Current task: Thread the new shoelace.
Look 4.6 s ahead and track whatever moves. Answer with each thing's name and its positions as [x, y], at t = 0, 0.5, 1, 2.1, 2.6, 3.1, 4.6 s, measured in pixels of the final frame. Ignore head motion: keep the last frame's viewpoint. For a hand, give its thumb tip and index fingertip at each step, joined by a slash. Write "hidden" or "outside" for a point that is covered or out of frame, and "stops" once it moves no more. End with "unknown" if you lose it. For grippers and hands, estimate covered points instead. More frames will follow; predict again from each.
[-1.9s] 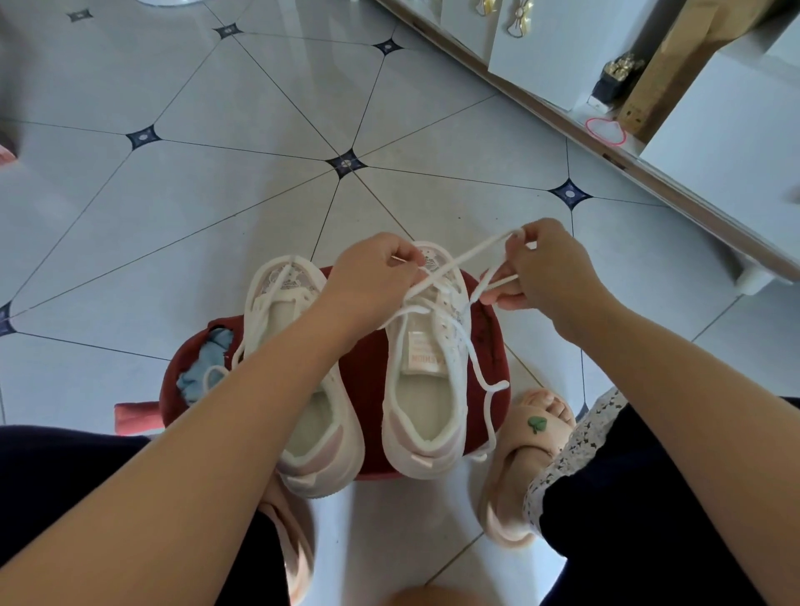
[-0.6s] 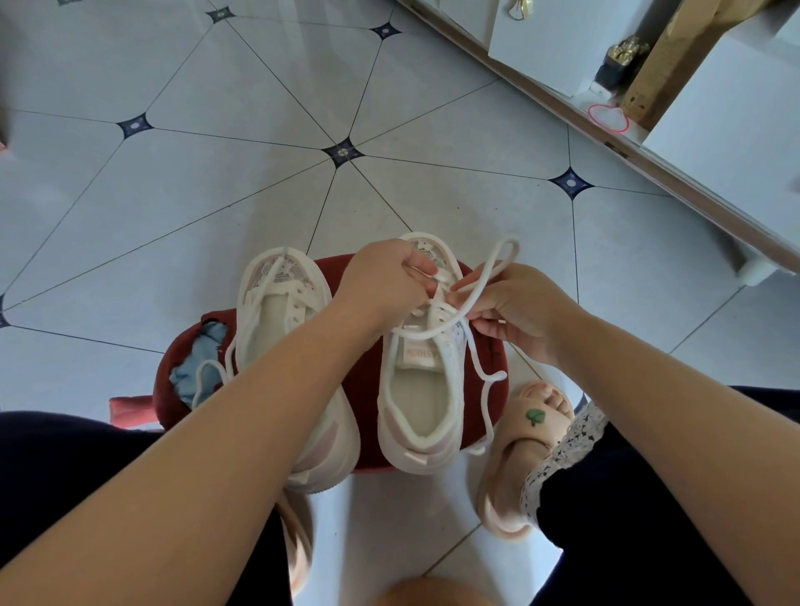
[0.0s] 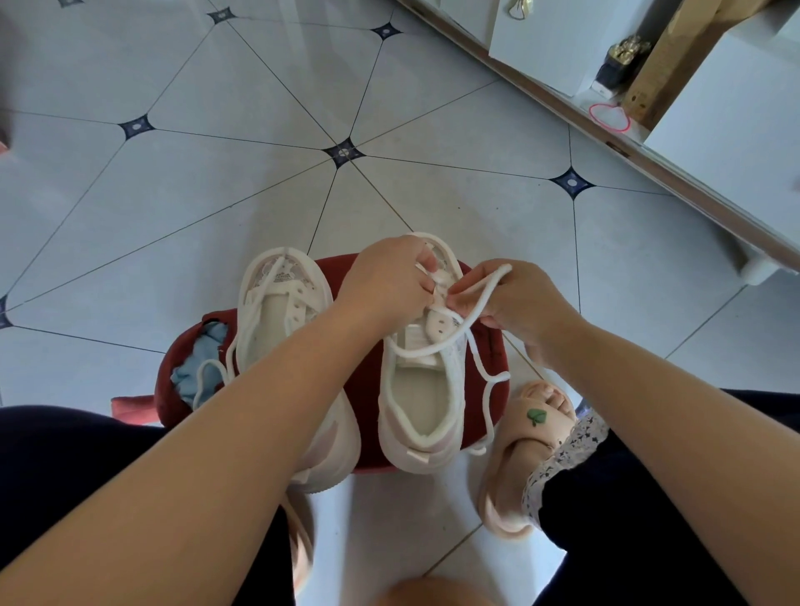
white shoelace: [456, 319] [463, 321] [469, 316] [443, 315] [424, 288] [393, 284] [405, 277]
white sneaker with pink heel: [422, 355] [423, 355] [423, 355] [417, 354] [416, 355] [415, 356] [399, 340]
left hand: [428, 289]/[438, 267] [422, 284]/[435, 264] [419, 264]/[434, 241] [415, 250]/[402, 233] [350, 213]/[354, 189] [237, 170]/[219, 144] [385, 243]/[397, 261]
right hand: [442, 304]/[450, 297] [441, 305]/[448, 297] [481, 285]/[460, 276] [429, 270]/[411, 266] [434, 289]/[418, 274] [433, 285]/[417, 274] [410, 300]/[428, 255]

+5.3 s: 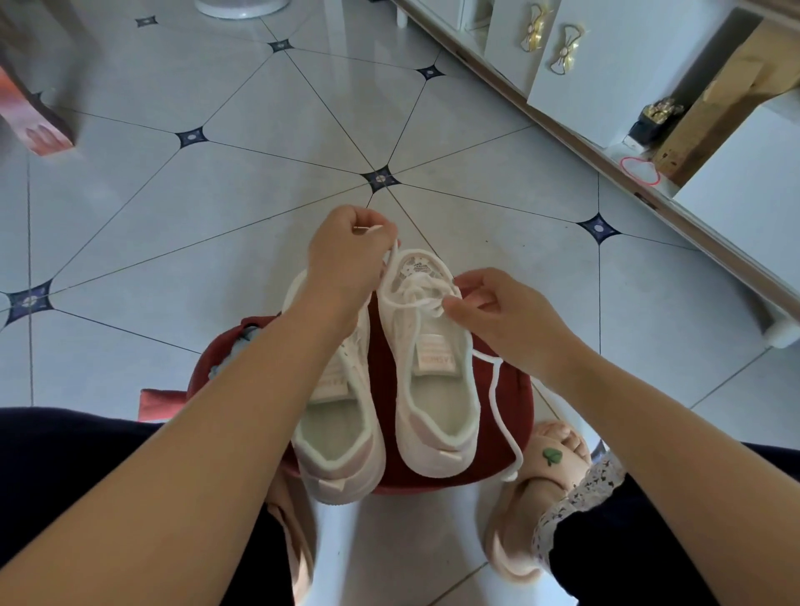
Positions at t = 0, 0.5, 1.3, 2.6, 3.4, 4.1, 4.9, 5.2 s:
white shoelace: [419, 300] [431, 299] [443, 285] [457, 288] [460, 291] [460, 285] [455, 292] [454, 292]
left hand: [387, 229]/[387, 225] [432, 307]/[428, 274] [385, 257]/[401, 248] [423, 283]/[425, 282] [454, 314]/[448, 295] [458, 310]/[451, 287] [451, 303]/[451, 296] [411, 286]/[425, 306]
right hand: [440, 297]/[447, 286] [418, 265]/[426, 269] [509, 250]/[517, 249] [473, 333]/[463, 314] [464, 295]/[479, 289] [444, 302]/[465, 290] [449, 328]/[451, 302] [458, 323]/[458, 296]

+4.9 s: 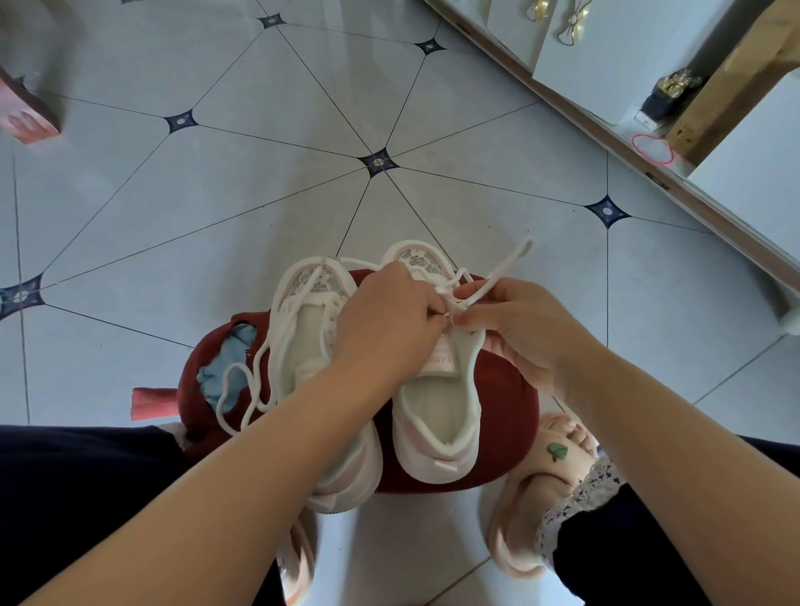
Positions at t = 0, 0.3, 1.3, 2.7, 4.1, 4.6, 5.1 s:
white shoelace: [455, 287] [454, 287] [453, 287] [398, 286] [405, 292] [406, 286] [402, 280]
left hand: [451, 299]/[451, 291] [407, 282]/[422, 304] [438, 297]/[433, 291] [347, 291]/[369, 287] [389, 295]/[400, 293] [387, 292]/[397, 293] [384, 295]/[395, 300]
right hand: [449, 326]/[450, 297] [458, 321]/[459, 291] [449, 309]/[460, 284] [473, 281]/[500, 233] [399, 313]/[407, 281] [419, 317]/[408, 279] [402, 316]/[403, 282]

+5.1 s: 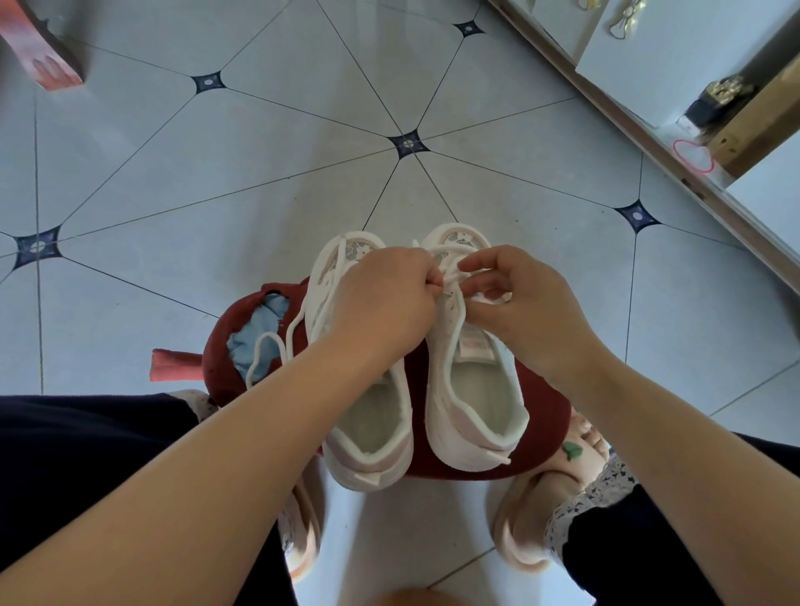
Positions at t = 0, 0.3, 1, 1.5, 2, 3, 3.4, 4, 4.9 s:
white shoelace: [452, 262] [455, 260] [497, 282] [467, 271] [482, 274] [534, 287] [517, 270] stops
white sneaker with pink heel: [471, 350] [473, 349] [475, 352] [479, 354] [480, 355] [490, 354] [492, 352] [504, 353] [496, 354]
left hand: [433, 276]/[441, 283] [459, 268]/[458, 271] [447, 288]/[443, 256] [463, 293]/[454, 260] [455, 293]/[450, 276] [511, 312]/[512, 291] [518, 311]/[515, 280] [525, 323]/[541, 277] [501, 295]/[523, 264]
right hand: [449, 300]/[454, 265] [452, 286]/[453, 262] [708, 162]/[750, 114] [468, 290]/[465, 276] [502, 287]/[491, 291] [598, 266]/[550, 225] [550, 297]/[530, 299] [525, 313]/[530, 311] [496, 321]/[504, 295]

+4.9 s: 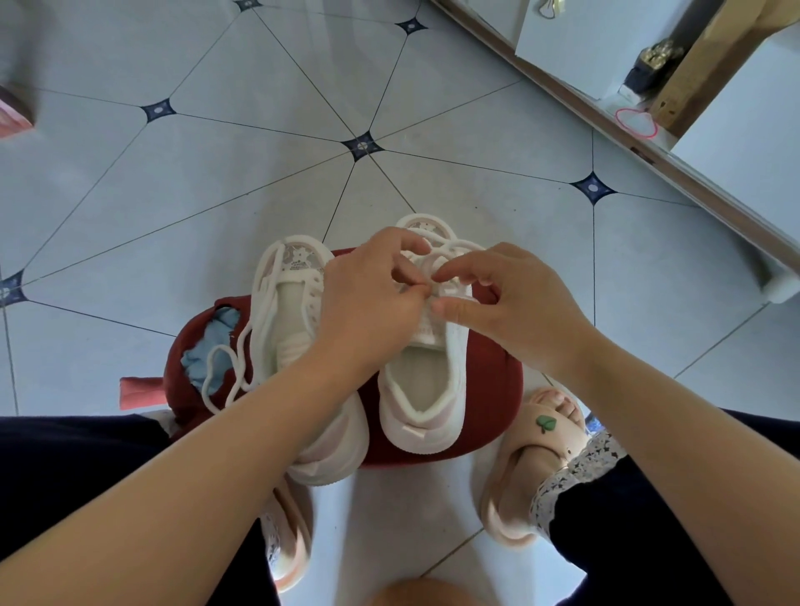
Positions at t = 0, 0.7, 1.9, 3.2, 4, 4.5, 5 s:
white shoelace: [440, 256] [418, 273] [408, 263] [396, 272] [399, 276] [405, 271] [418, 284]
left hand: [426, 278]/[438, 246] [330, 188]/[319, 153] [382, 246]/[377, 266] [375, 293]/[374, 282] [385, 291]/[385, 281] [387, 283]/[374, 251] [387, 285]/[384, 244]
right hand: [422, 304]/[427, 278] [453, 299]/[455, 292] [472, 181]/[449, 172] [397, 300]/[392, 291] [404, 296]/[397, 296] [430, 269]/[428, 276] [513, 204]/[498, 212]

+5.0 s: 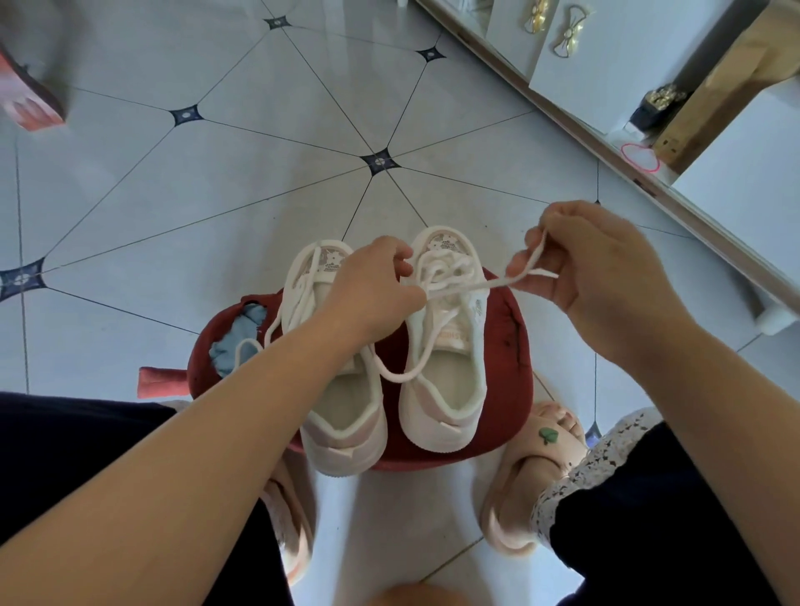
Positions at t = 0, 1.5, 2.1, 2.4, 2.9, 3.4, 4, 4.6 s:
white shoelace: [450, 287] [482, 280] [464, 284] [464, 281] [462, 281] [462, 280] [454, 291] [444, 294]
left hand: [416, 289]/[414, 251] [470, 299]/[466, 281] [485, 315]/[465, 288] [460, 316]/[461, 288] [462, 317]/[461, 287] [448, 297]/[448, 289] [361, 209]/[376, 215] [440, 334]/[428, 315]
right hand: [542, 221]/[530, 226] [555, 227]/[537, 226] [501, 299]/[484, 301] [493, 297]/[478, 298] [486, 304]/[475, 302] [450, 323]/[471, 286] [460, 333]/[479, 297] [471, 328]/[454, 331]

